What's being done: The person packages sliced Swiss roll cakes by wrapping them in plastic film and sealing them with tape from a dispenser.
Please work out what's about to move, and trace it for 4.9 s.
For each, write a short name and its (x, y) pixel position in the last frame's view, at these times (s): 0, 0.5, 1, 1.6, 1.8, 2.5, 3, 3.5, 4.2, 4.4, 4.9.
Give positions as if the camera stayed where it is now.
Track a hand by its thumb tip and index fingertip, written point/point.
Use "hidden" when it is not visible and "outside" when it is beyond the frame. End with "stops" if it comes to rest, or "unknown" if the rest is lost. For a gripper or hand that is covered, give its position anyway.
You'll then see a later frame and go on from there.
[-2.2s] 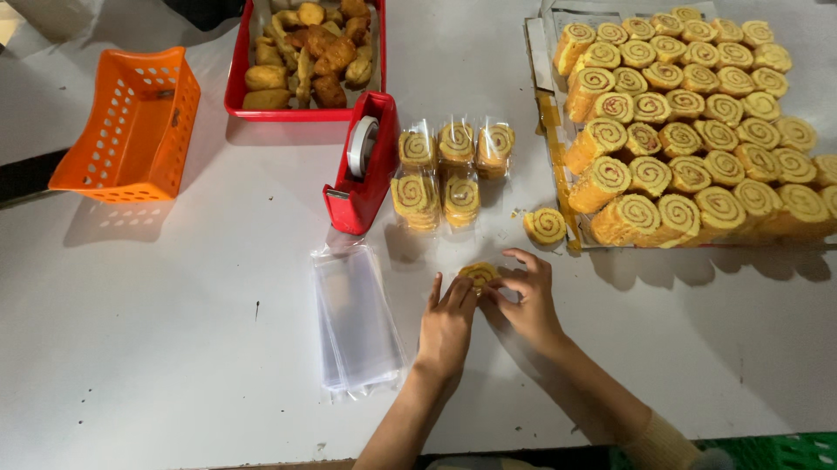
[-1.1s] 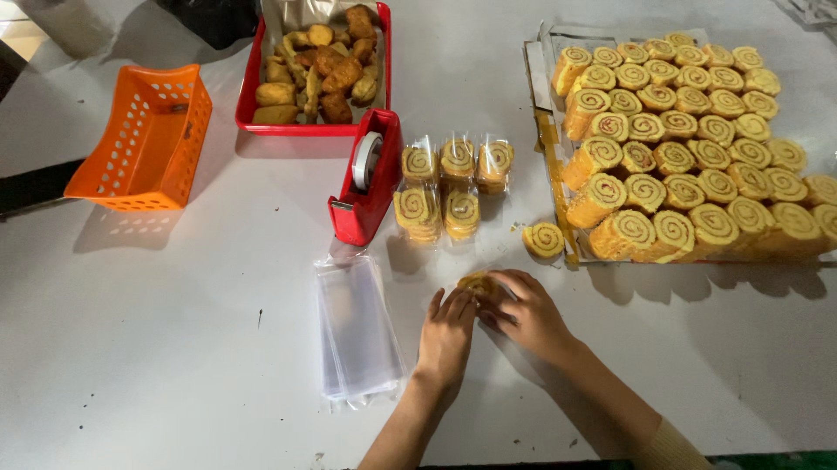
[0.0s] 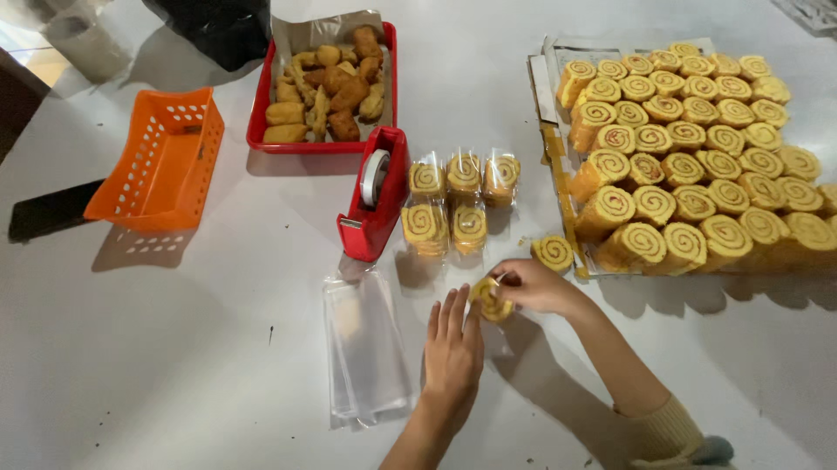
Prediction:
plastic-wrapped Swiss roll slice: (492, 299) (471, 216) stops
Swiss roll slice: (552, 253) (552, 253) (552, 253) (552, 253) (552, 253) (552, 253) (552, 253) (546, 251) (491, 309) (493, 312) (486, 311)
clear plastic film sheet: hidden hidden hidden (362, 345) (363, 346) (484, 307) (483, 320) stops
left hand: (469, 323)/(476, 307) (473, 330)/(477, 316) (471, 333)/(477, 323) (331, 336)/(329, 309) (333, 335)/(329, 309) (362, 329)/(343, 298) (485, 370)/(490, 347) stops
right hand: (493, 291)/(489, 284) (473, 208)/(481, 207) (471, 221)/(476, 221) (377, 325)/(395, 316) (384, 316)/(400, 320) (495, 312)/(499, 309) (534, 280)/(542, 276) (543, 268)/(552, 230) (484, 326)/(497, 293) (485, 336)/(497, 292) (483, 334)/(493, 295)

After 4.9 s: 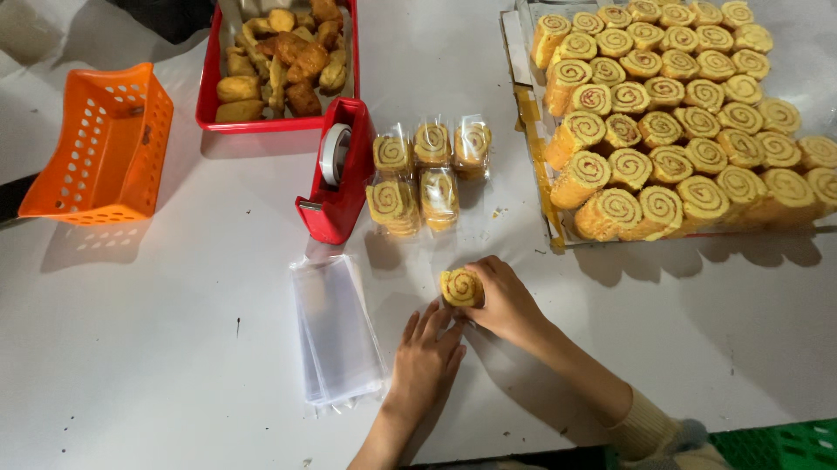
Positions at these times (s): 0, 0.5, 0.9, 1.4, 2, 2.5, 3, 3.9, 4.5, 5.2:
Swiss roll slice: (460, 287) (458, 299) (459, 299) (462, 295) (465, 294) (466, 293) (469, 289) (469, 298) (458, 298) (438, 302)
clear plastic film sheet: (462, 295) (462, 298) (459, 294) (461, 288) (462, 284) (461, 280) (467, 287) (469, 298) (458, 297) (439, 301)
left hand: (458, 348)/(463, 317) (453, 342)/(456, 334) (446, 326)/(446, 315) (445, 304)/(446, 298) (446, 299)/(445, 294) (431, 275)/(437, 239) (454, 279)/(461, 274) (463, 316)/(463, 311) (457, 327)/(457, 313) (443, 347)/(446, 313)
right hand: (459, 311)/(467, 270) (483, 334)/(477, 300) (484, 309)/(480, 309) (484, 288)/(486, 285) (466, 328)/(461, 302) (460, 333)/(462, 301) (459, 331)/(458, 299) (480, 315)/(478, 315) (473, 308)/(478, 320) (393, 262)/(377, 256)

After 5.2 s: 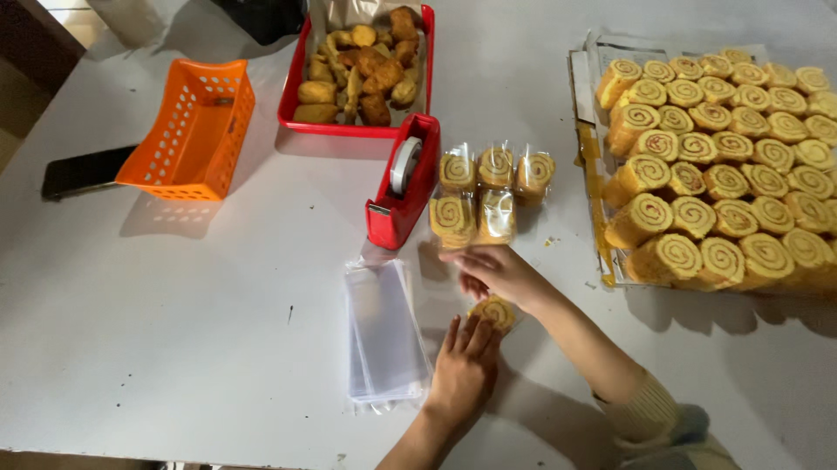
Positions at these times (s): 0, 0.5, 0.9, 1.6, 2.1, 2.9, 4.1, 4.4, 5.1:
Swiss roll slice: (492, 315) (478, 318) (475, 319) hidden hidden hidden (493, 314) stops
right hand: (458, 270)/(441, 262) (385, 201)/(382, 209) (387, 201)/(385, 208) (384, 222)/(387, 241) (386, 226)/(388, 246) (387, 245)/(386, 255) (514, 330)/(510, 328) (512, 327)/(505, 328) (516, 334)/(512, 332)

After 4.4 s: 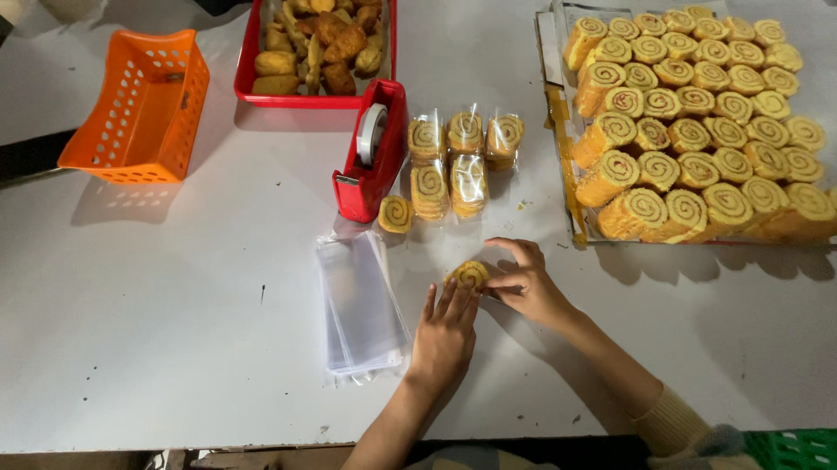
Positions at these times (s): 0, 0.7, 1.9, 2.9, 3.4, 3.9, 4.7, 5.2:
Swiss roll slice: (468, 278) (468, 279) (468, 279) (468, 281) (468, 286) (459, 285) (469, 169) (471, 172)
clear plastic film sheet: (468, 278) (468, 279) (468, 279) (468, 281) (468, 286) (459, 282) (469, 169) (471, 172)
left hand: (464, 324)/(476, 291) (463, 323)/(476, 290) (463, 317)/(475, 299) (465, 332)/(476, 296) (470, 321)/(459, 289) (457, 309)/(444, 282) (473, 316)/(471, 286) (396, 236)/(382, 214)
right hand: (486, 290)/(479, 290) (490, 295)/(486, 293) (485, 290)/(481, 284) (488, 297)/(476, 275) (484, 289)/(478, 266) (469, 285)/(464, 267) (470, 166)/(486, 152) (478, 172)/(495, 159)

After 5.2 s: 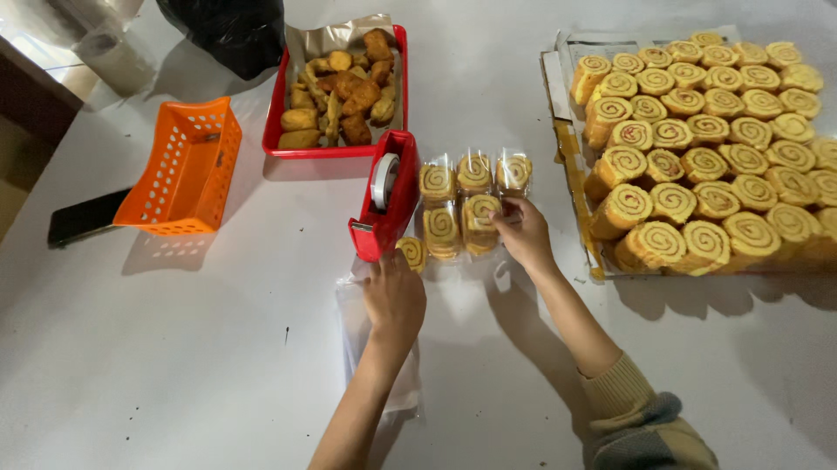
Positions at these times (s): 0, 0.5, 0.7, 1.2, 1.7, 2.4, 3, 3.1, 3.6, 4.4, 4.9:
plastic-wrapped Swiss roll slice: (411, 253) (411, 249) (411, 249) (430, 226) (437, 221) (439, 214) (441, 207) stops
left hand: (411, 277)/(397, 257) (409, 266)/(402, 259) (402, 269)/(403, 263) (416, 239)/(408, 225) (445, 231)/(414, 208) (435, 223)/(423, 209) (437, 209)/(421, 202) (438, 205)/(418, 203) (444, 211)/(424, 199) (449, 210)/(423, 198) (358, 285)/(360, 262)
right hand: (488, 213)/(504, 199) (478, 223)/(491, 212) (478, 220)/(497, 202) (503, 210)/(500, 214) (476, 213)/(482, 216) (480, 218)/(480, 217) (486, 198)/(486, 207) (513, 199)/(509, 231) (522, 193)/(535, 180) (520, 189)/(527, 178) (427, 284)/(441, 300)

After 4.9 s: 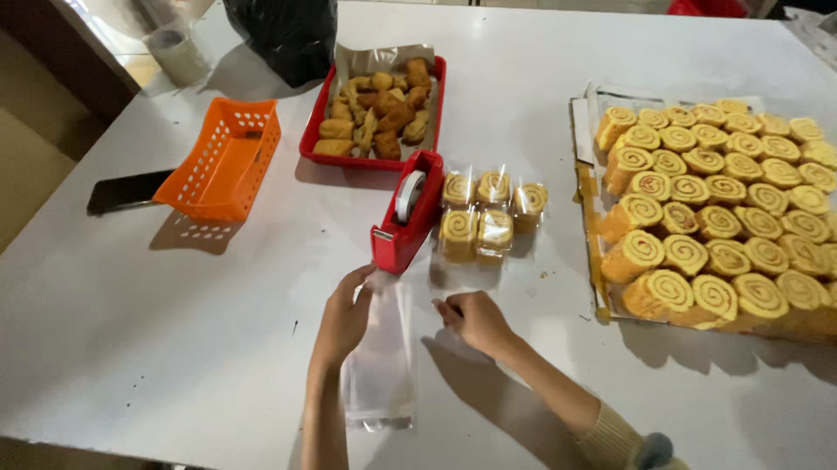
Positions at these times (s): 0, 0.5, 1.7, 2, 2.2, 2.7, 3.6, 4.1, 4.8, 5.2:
clear plastic film sheet: (381, 350) (378, 356) (482, 352) (503, 365) (503, 361) stops
Swiss roll slice: (668, 290) (668, 290) (668, 290) (668, 290) (668, 290) (673, 292) (675, 292) (509, 354) stops
left hand: (374, 291)/(378, 270) (349, 333)/(342, 310) (422, 349)/(431, 328) (478, 390)/(484, 360) (479, 393)/(486, 363) (485, 398)/(487, 359) (486, 397)/(489, 358) (483, 400)/(482, 356) (485, 403)/(482, 363) (477, 403)/(476, 406)
right hand: (438, 301)/(449, 319) (398, 340)/(416, 336) (516, 340)/(521, 361) (521, 349)/(547, 368) (530, 349)/(561, 369) (661, 311)/(697, 275) (653, 305)/(688, 275) (507, 377)/(508, 334) (511, 381)/(504, 340) (525, 422)/(527, 402)

